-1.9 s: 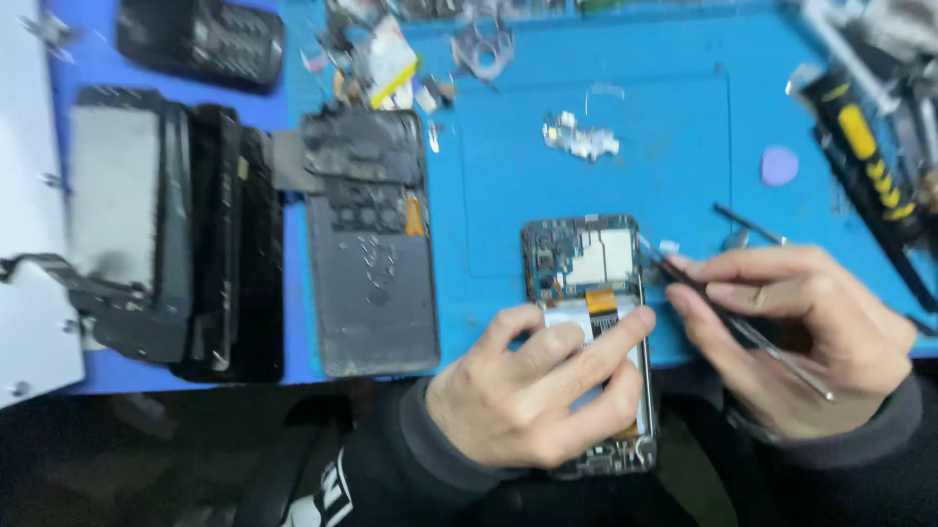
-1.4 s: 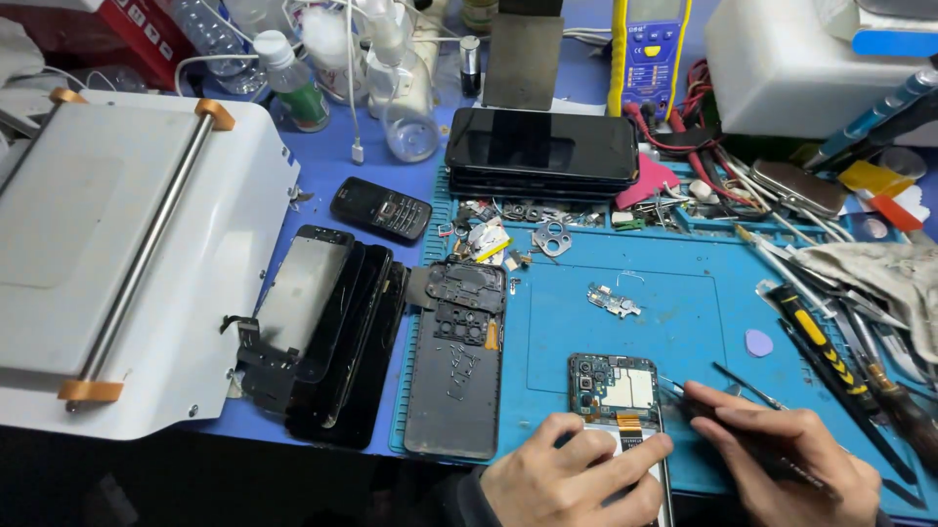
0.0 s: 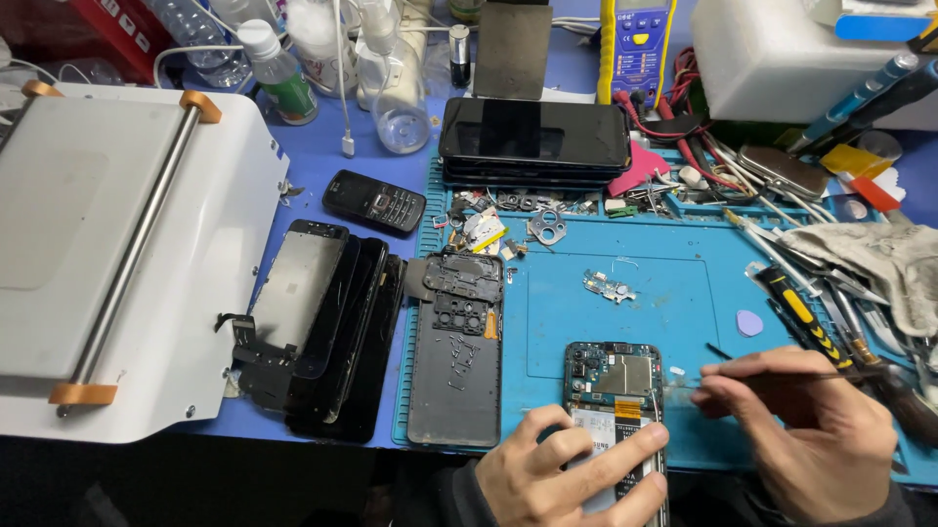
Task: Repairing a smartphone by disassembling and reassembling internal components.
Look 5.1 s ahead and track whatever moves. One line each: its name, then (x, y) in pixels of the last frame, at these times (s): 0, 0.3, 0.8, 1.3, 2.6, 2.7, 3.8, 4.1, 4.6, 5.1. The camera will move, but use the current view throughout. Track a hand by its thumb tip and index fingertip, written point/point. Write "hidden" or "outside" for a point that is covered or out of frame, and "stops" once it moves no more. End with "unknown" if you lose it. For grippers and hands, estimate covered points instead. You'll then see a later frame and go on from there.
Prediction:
black tweezers: (784, 381) (780, 367) (784, 349) (766, 357) (773, 360) (774, 358) (773, 361) stops
left hand: (621, 476)/(649, 488) (622, 465)/(652, 479) (633, 471)/(651, 467) (627, 467)/(644, 466) (631, 457)/(652, 471) (632, 458)/(653, 472) (629, 465)/(649, 473) (624, 461)/(651, 473) (625, 460)/(650, 473) (624, 469)/(645, 465)
right hand: (729, 382)/(741, 361) (738, 375)/(725, 356) (732, 360)/(756, 341) (725, 358)/(749, 343) (722, 368)/(745, 349) (725, 366)/(746, 350) (727, 370)/(753, 353) (728, 374)/(752, 358) (728, 375)/(750, 359) (717, 365)/(748, 356)

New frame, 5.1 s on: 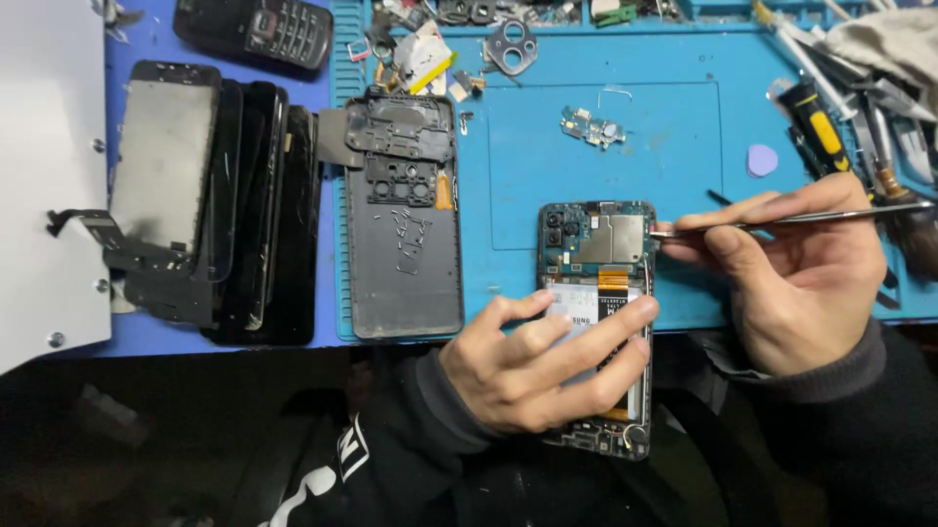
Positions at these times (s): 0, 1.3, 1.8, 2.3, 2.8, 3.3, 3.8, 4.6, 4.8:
black tweezers: (794, 220) (762, 209) (759, 207) (756, 208) (753, 195) (761, 249) (661, 210) (715, 133) (586, 100)
opened smartphone chassis with battery: (596, 328) (589, 309) stops
blue motherboard with silver shield: (596, 239) (596, 239) (596, 239) (596, 239) (589, 231) (579, 232) (577, 235) (616, 157) (504, 145)
left hand: (602, 350)/(629, 348) (598, 336)/(619, 325) stops
right hand: (724, 221)/(766, 208) (704, 217)/(741, 190) (701, 212)/(738, 187) (700, 214)/(734, 191) (702, 197)/(743, 177) (721, 208)/(712, 203) (601, 251)/(623, 190) (635, 157)/(660, 103) (524, 138)/(532, 89)

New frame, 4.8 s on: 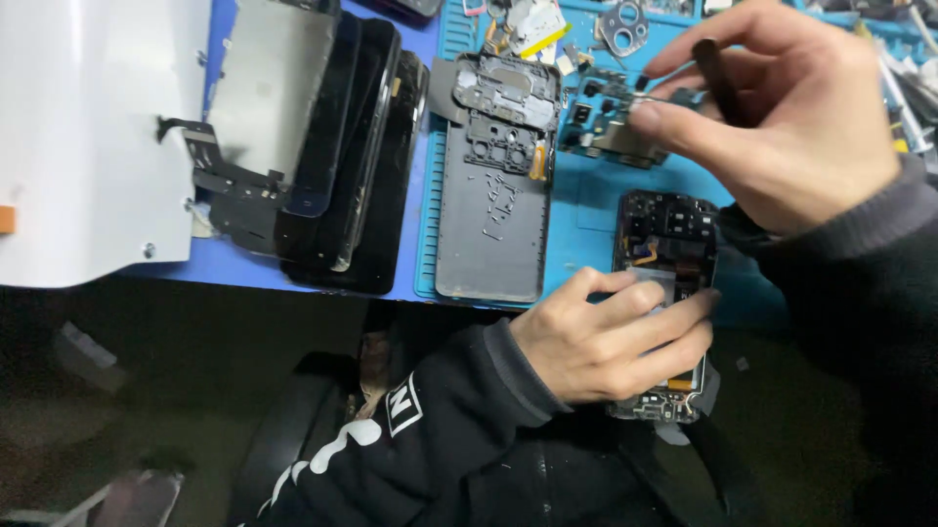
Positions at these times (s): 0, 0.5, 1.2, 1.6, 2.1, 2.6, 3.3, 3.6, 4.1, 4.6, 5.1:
black tweezers: (721, 85) (564, 49) (853, 103) (916, 266) (882, 258) (905, 240) stops
opened smartphone chassis with battery: (664, 306) (671, 335) (683, 319) (689, 296) (704, 299) (715, 302) (734, 341) (713, 321) (689, 292) (746, 227) (801, 187)
blue motherboard with silver shield: (623, 120) (508, 88) (522, 72) stops
left hand: (663, 335)/(693, 323) (679, 342)/(710, 320) (686, 337)/(725, 328) (693, 335)/(722, 324) (685, 353)/(720, 337) (696, 363)/(726, 354) (665, 351)/(708, 351) (652, 366)/(704, 356) (638, 343)/(682, 323) (691, 309)/(705, 207) (735, 306)/(766, 147)
right hand: (646, 116)/(664, 67) (519, 88)/(525, 53) (826, 124)/(823, 79) (920, 240)/(912, 228) (884, 279)/(890, 256) (892, 247)/(891, 218) (910, 399)/(887, 374) (770, 380)/(721, 351) (724, 347)/(699, 328) (733, 331)/(719, 298) (747, 299)/(730, 257)

